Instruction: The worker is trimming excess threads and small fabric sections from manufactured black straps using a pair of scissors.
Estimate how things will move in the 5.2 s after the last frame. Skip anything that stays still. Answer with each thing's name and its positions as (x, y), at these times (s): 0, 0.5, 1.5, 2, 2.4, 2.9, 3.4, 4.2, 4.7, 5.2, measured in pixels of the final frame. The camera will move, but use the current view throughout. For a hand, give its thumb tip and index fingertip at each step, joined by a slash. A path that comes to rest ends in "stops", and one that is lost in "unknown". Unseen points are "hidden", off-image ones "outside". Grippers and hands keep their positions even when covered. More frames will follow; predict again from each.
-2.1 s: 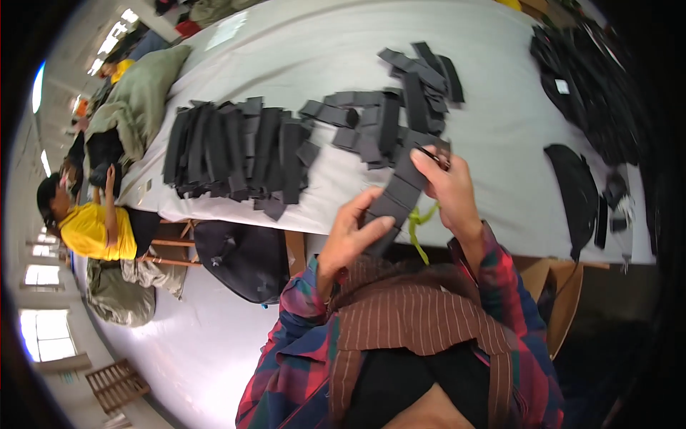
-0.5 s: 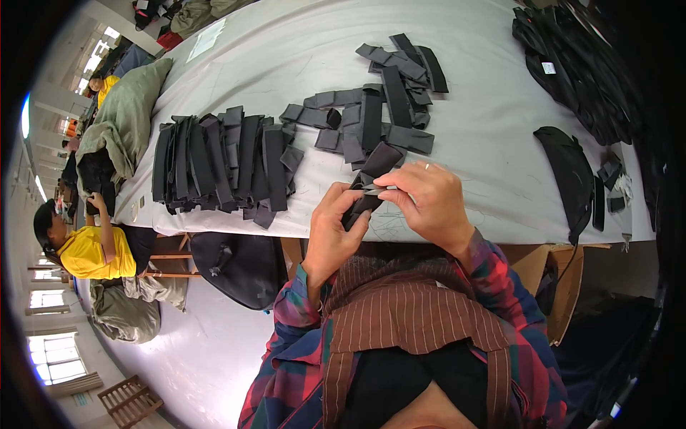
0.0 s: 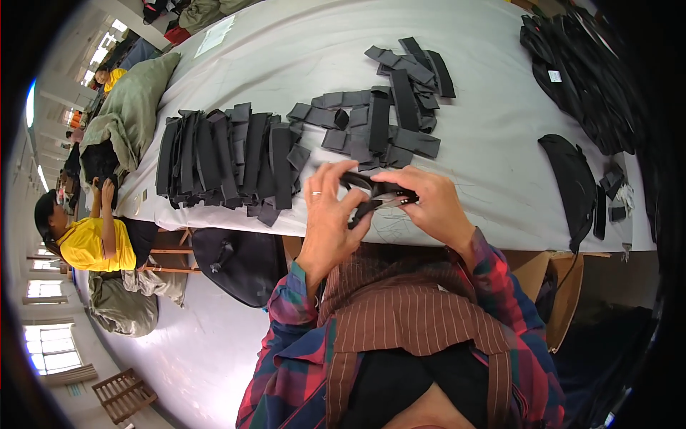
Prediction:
black fabric strap: (364, 191) (365, 186) (367, 184) (358, 183) (362, 183) (366, 182) (363, 180) (356, 181) (357, 183) (351, 177)
thread snips with yellow-green ribbon: (394, 198) (393, 193) (417, 175) (408, 188) (388, 190) (375, 196) (382, 186) (395, 190) (385, 206) (403, 182)
left hand: (364, 214)/(363, 202) (354, 207)/(349, 203) (357, 214)/(352, 207) (349, 215)/(343, 209) (353, 216)/(347, 211) (361, 219)/(358, 217) (360, 222)/(357, 219) (346, 215)/(340, 215) (348, 218)/(343, 216) (345, 211)/(336, 212)
right hand: (390, 199)/(382, 177) (381, 195)/(377, 177) (392, 183)/(393, 185) (397, 193)/(398, 179) (395, 192)/(396, 186) (379, 198)/(385, 193) (380, 191)/(382, 183) (394, 195)/(396, 177) (382, 216)/(378, 200) (394, 193)/(396, 179)

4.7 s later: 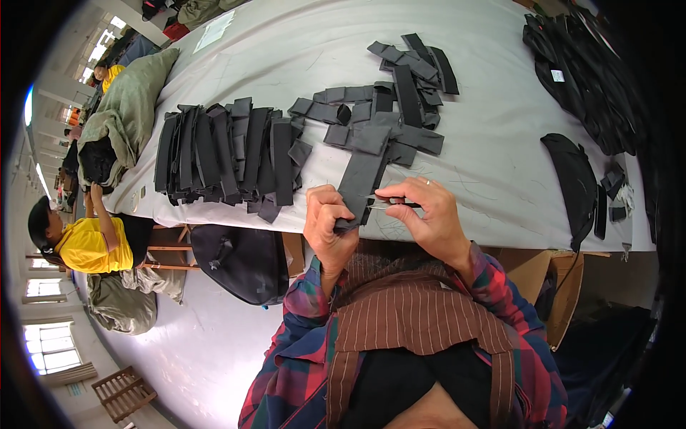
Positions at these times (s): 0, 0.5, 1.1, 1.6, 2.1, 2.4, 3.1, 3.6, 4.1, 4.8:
black fabric strap: (361, 178) (355, 173) (364, 175) (372, 180) (377, 179) (372, 178) (369, 170) (365, 167) (356, 165) (347, 166)
thread snips with yellow-green ribbon: (390, 202) (408, 178) (401, 207) (402, 212) (409, 192) (413, 209) (411, 209) (404, 212) (413, 203) (442, 188)
left hand: (352, 214)/(347, 212) (349, 207)/(340, 208) (350, 197)/(372, 187) (366, 206)/(354, 174) (384, 204)/(386, 188) (376, 201)/(377, 181) (377, 198)/(377, 176) (376, 197)/(376, 176) (369, 192)/(364, 170) (360, 192)/(354, 171)
right hand: (386, 212)/(383, 196) (399, 189)/(401, 175) (392, 208)/(386, 199) (392, 215)/(389, 199) (399, 198)/(400, 187) (414, 215)/(410, 202) (413, 217)/(415, 207) (405, 219)/(408, 209) (415, 211)/(419, 199) (430, 190)/(423, 168)

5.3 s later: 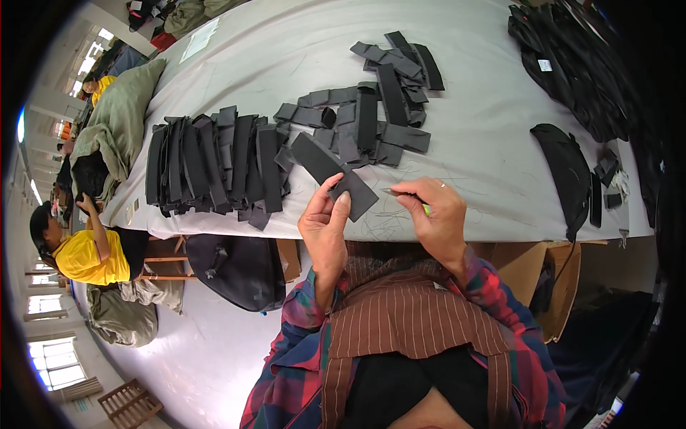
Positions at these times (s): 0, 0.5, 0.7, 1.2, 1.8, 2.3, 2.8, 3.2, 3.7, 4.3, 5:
black fabric strap: (331, 172) (382, 217) (365, 196) (359, 229) (367, 218) (357, 220) (382, 207) (376, 202) (351, 185) (333, 197) (341, 201)
thread snips with yellow-green ribbon: (403, 193) (425, 181) (404, 167) (381, 178) (390, 149) (406, 151) (434, 160) (415, 180) (395, 198) (390, 226) (408, 210)
left hand: (347, 196)/(338, 174) (362, 212)/(359, 193) (354, 192)/(359, 164) (339, 184)/(350, 162) (340, 187)/(370, 179) (340, 197)/(364, 177) (379, 233)/(376, 194) (369, 221)/(373, 184) (330, 186)/(327, 170) (310, 185)/(314, 166) (347, 217)/(321, 161)
right hand: (401, 199)/(399, 186) (399, 184)/(398, 175) (385, 173)/(383, 173) (378, 199)/(372, 160) (375, 155)/(372, 157) (385, 157)/(377, 156) (415, 172)/(409, 175) (391, 197)/(381, 169) (392, 198)/(373, 182) (395, 220)/(371, 197) (402, 205)/(387, 193)

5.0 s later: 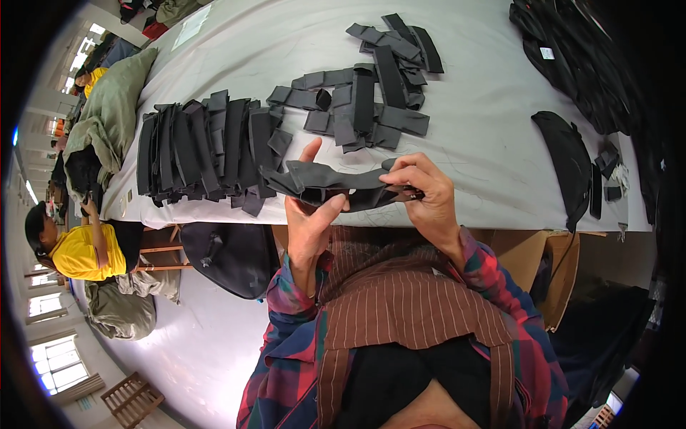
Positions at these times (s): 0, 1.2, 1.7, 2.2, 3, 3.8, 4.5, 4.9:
thread snips with yellow-green ribbon: (407, 194) (377, 177) (377, 170) (379, 176) (383, 178) (388, 183) (382, 191) (388, 194)
left hand: (344, 201)/(316, 143) (361, 197)/(314, 143) (357, 197)/(313, 141) (350, 200)/(316, 144) (348, 199)/(319, 143) (353, 200)/(324, 143) (352, 207)/(324, 149) (354, 215)/(329, 150)
right hand: (401, 189)/(386, 177) (383, 188)/(378, 177) (394, 183)/(382, 171) (400, 183)/(384, 172) (399, 183)/(391, 171) (400, 187)/(394, 180) (396, 194)/(392, 187) (401, 198)/(394, 188)

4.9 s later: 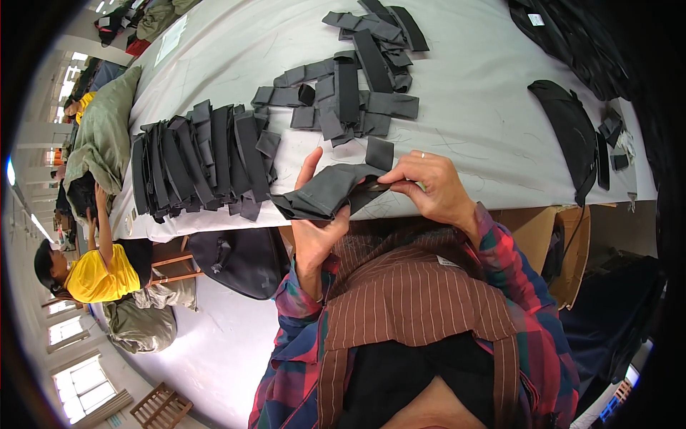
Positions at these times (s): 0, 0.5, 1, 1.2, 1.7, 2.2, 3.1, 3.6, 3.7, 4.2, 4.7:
black fabric strap: (334, 188) (342, 189) (337, 188) (334, 188) (341, 190) (341, 192) (344, 194) (346, 200) (347, 201) (348, 202) (338, 197)
thread snips with yellow-green ribbon: (381, 186) (388, 189) (388, 191) (387, 188) (385, 192) (387, 192) (386, 194) hidden hidden hidden (385, 203)
left hand: (346, 212)/(313, 148) (351, 210)/(320, 148) (352, 211)/(314, 149) (349, 210)/(310, 147) (355, 210)/(315, 149) (356, 212)/(319, 151) (359, 211)/(324, 154) (359, 218)/(318, 157) (360, 219)/(317, 159) (363, 223)/(318, 160) (354, 213)/(303, 156)
right hand: (395, 188)/(386, 179) (402, 193)/(396, 184) (403, 195)/(395, 184) (403, 193)/(394, 183) (403, 192)/(389, 182) (404, 194)/(390, 184) (398, 200)/(391, 188) (405, 209)/(392, 190) (406, 210)/(392, 191) (407, 210)/(393, 193) (411, 199)/(397, 188)

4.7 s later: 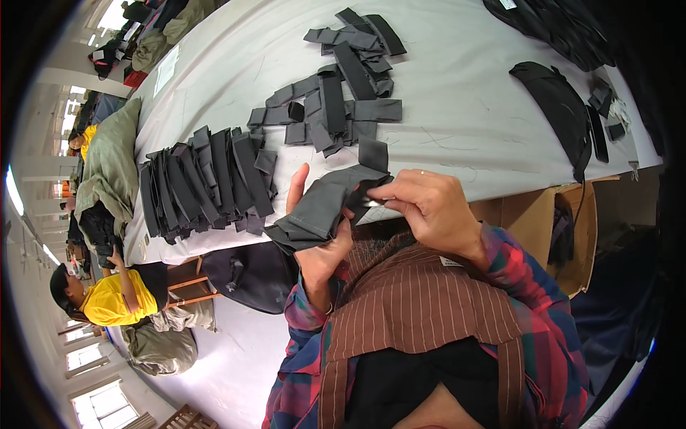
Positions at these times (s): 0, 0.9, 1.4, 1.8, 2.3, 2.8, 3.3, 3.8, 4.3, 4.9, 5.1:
black fabric strap: (329, 203) (331, 198) (320, 190) (320, 195) (300, 182) (362, 207) (370, 226) (375, 225) (359, 225) (351, 233) (361, 234)
thread snips with yellow-green ribbon: (374, 203) (379, 202) (377, 184) (374, 187) (380, 183) (385, 179) (379, 193) (369, 189) (361, 177) (356, 182) (370, 170)
left hand: (347, 216)/(293, 168) (347, 211)/(308, 164) (335, 202)/(290, 159) (336, 208)/(291, 162) (317, 183)/(294, 151) (351, 203)/(341, 169) (365, 224)/(359, 197) (369, 222)/(358, 185) (358, 219)/(349, 182) (350, 226)/(350, 192) (361, 224)/(365, 189)
right hand: (399, 196)/(383, 187) (390, 203)/(381, 191) (384, 192)/(383, 178) (380, 192)/(382, 182) (454, 102)/(444, 90) (380, 188)/(372, 174) (385, 195)/(375, 185) (378, 192)/(371, 182) (370, 177)/(362, 168) (370, 179)/(363, 173) (376, 174)/(371, 169)

